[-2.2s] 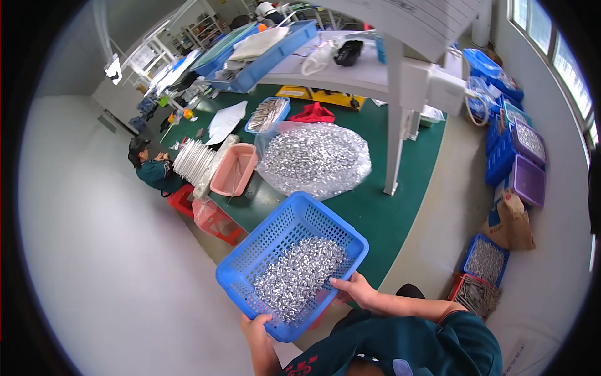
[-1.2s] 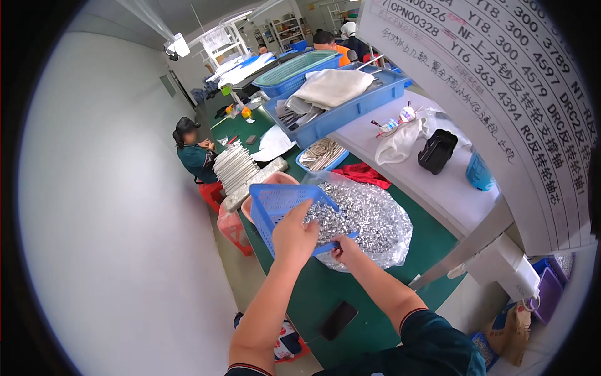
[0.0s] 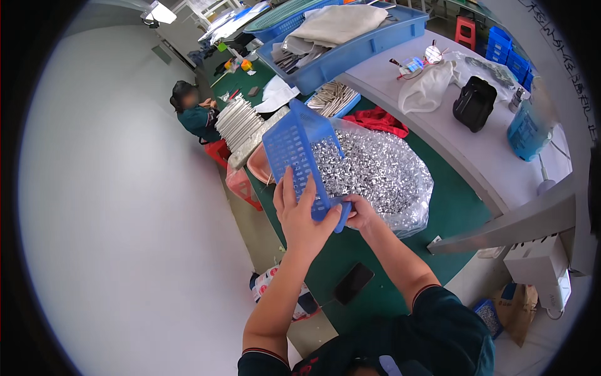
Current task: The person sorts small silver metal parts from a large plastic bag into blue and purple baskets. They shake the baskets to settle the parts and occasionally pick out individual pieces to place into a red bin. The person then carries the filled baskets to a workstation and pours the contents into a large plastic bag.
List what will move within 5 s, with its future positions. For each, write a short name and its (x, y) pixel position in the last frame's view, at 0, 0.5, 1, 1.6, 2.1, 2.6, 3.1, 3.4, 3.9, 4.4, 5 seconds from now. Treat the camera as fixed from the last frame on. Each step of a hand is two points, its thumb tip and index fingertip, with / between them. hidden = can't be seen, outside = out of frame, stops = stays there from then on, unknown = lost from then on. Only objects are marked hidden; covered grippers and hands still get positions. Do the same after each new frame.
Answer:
blue perforated plastic basket: (302, 162) (304, 167) (301, 168) (299, 171) (268, 253) (293, 266) (298, 256) (299, 253) (300, 255) stops
left hand: (335, 207)/(312, 176) (332, 223)/(314, 190) (331, 227)/(311, 196) (326, 240)/(303, 209) (273, 306)/(260, 294) (299, 312)/(285, 303) (299, 304)/(288, 295) (298, 301)/(287, 293) (299, 303)/(288, 295) (303, 301)/(291, 293) (305, 301)/(292, 292)
right hand: (344, 197)/(343, 200) (340, 200)/(326, 197) (335, 198)/(322, 195) (334, 199)/(328, 198) (310, 243)/(310, 240) (360, 192)/(348, 180) (371, 171)/(369, 158) (376, 160)/(380, 151) (386, 153)/(395, 151) (405, 166)/(401, 155) (418, 179)/(410, 175)

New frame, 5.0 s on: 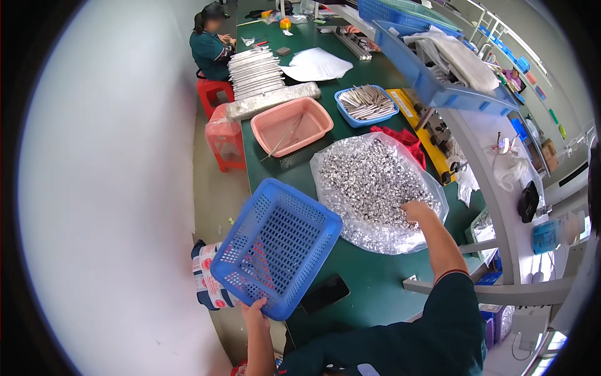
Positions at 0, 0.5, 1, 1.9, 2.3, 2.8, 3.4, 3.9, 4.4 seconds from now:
blue perforated plastic basket: (276, 247) (275, 248) (273, 251) (276, 251) (266, 258) (263, 266) (257, 263) (262, 265) (267, 275)
left hand: (265, 302)/(249, 287) (263, 301)/(249, 288) (259, 305)/(245, 291) (261, 305)/(245, 289) (254, 316)/(238, 298) (250, 324)/(233, 306) (239, 316)/(240, 310) (247, 321)/(243, 312) (237, 332)/(225, 307)
right hand: (410, 217)/(402, 210) (382, 223)/(377, 207) (343, 178)/(344, 166) (381, 183)/(387, 170) (344, 209)/(345, 191) (354, 225)/(355, 206) (332, 209)/(338, 187) (328, 207)/(327, 196) (388, 228)/(389, 220)

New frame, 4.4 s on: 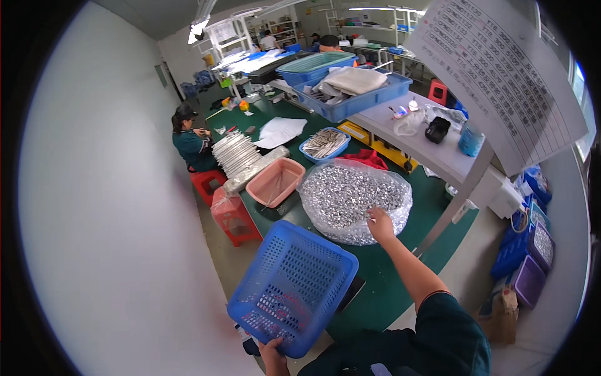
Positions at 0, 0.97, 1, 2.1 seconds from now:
blue perforated plastic basket: (292, 287) (414, 340) (418, 340) (475, 345)
left hand: (280, 342)/(266, 326) (386, 330)/(390, 321) (390, 332)/(394, 323) (457, 349)/(460, 336)
right hand: (370, 218)/(368, 212) (426, 367)/(423, 365) (428, 368)/(425, 366) (451, 363)/(444, 358)

